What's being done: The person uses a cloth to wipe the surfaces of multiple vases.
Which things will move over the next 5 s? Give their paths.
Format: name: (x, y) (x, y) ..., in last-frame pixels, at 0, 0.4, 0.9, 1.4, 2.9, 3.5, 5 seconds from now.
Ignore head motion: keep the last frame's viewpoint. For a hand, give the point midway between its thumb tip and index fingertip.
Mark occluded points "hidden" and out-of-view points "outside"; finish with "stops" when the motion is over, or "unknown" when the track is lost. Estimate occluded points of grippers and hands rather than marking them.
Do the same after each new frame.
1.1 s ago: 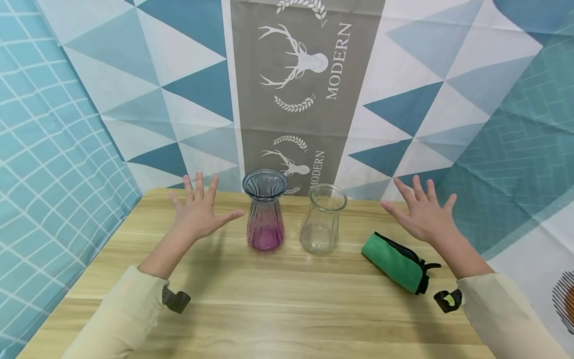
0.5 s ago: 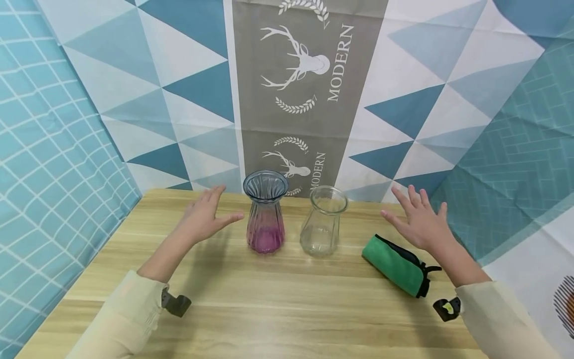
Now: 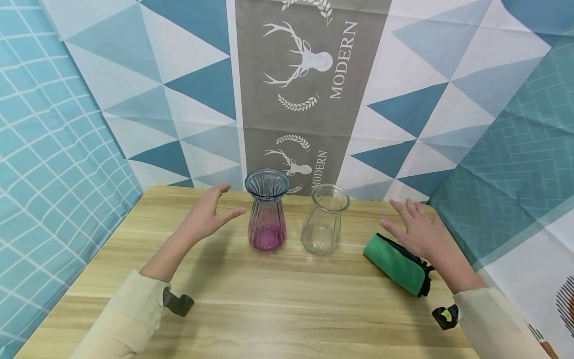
left hand: (230, 197) (236, 197) (241, 198) (242, 198) (256, 203) stops
right hand: (384, 213) (385, 223) (383, 233) (379, 241) (378, 256) (378, 253) (383, 247)

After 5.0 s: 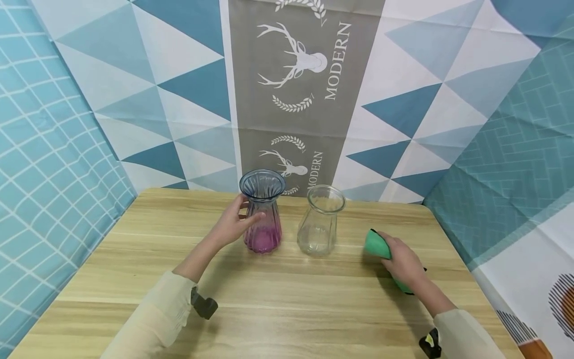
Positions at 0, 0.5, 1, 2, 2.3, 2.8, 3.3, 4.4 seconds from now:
green cloth with black trim: (391, 259) (381, 259) (368, 260) (336, 255) (323, 251) (309, 237) (295, 225) (282, 233)
right hand: (378, 247) (367, 247) (352, 252) (318, 252) (306, 246) (295, 232) (286, 219) (277, 225)

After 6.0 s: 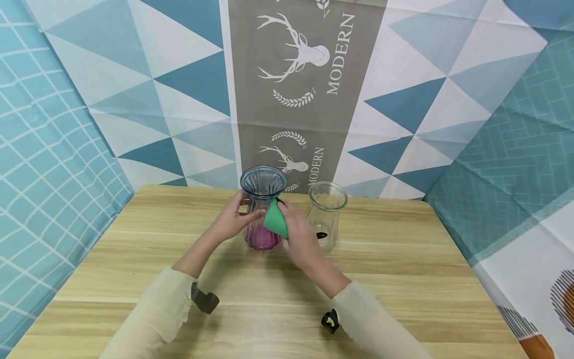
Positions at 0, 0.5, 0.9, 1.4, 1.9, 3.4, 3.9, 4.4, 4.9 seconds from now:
green cloth with black trim: (283, 227) (285, 245) (292, 255) (291, 239) (281, 230) (291, 233) (279, 231) (287, 255) (290, 253)
right hand: (276, 220) (275, 238) (275, 248) (282, 232) (272, 222) (282, 225) (272, 225) (271, 245) (277, 248)

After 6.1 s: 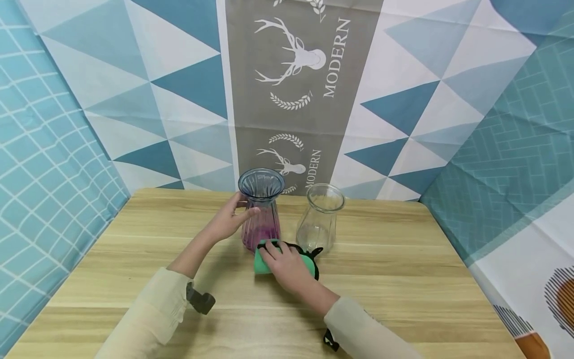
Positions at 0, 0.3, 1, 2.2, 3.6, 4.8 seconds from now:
green cloth with black trim: (284, 261) (286, 265) (281, 233) (290, 240) (293, 255) (289, 248)
right hand: (259, 255) (264, 261) (268, 230) (282, 235) (282, 245) (279, 239)

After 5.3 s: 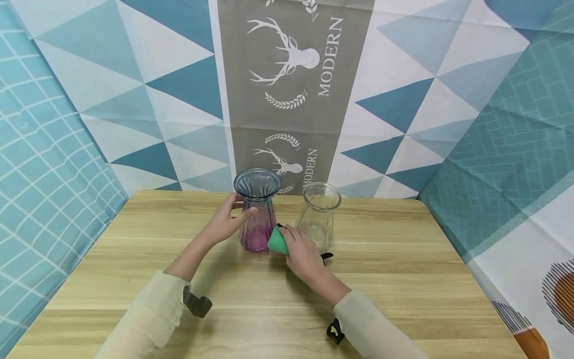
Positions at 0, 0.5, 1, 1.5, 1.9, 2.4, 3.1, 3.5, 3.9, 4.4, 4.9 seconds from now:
green cloth with black trim: (289, 248) (289, 244) (289, 239) (284, 227) (281, 228) (283, 244) (292, 253) (282, 230) (282, 236) (288, 254) (290, 242)
right hand: (279, 241) (281, 237) (280, 231) (277, 218) (271, 220) (274, 236) (279, 243) (273, 221) (270, 232) (273, 248) (280, 232)

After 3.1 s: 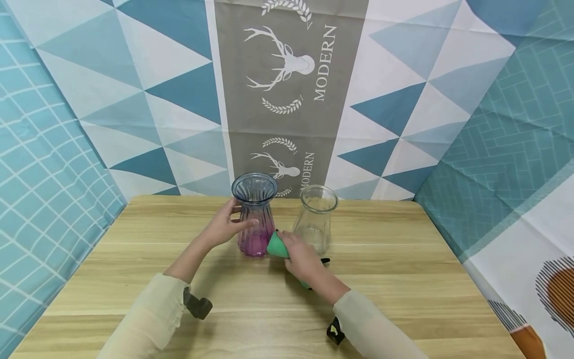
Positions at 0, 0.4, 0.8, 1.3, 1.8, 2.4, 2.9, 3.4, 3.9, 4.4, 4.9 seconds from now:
green cloth with black trim: (290, 255) (280, 231) (280, 238) (286, 256) (288, 244) (276, 237) (285, 256) (288, 246) (281, 237) (289, 261) (290, 260)
right hand: (277, 245) (271, 223) (268, 234) (271, 250) (278, 234) (266, 233) (271, 250) (279, 238) (273, 227) (275, 251) (278, 250)

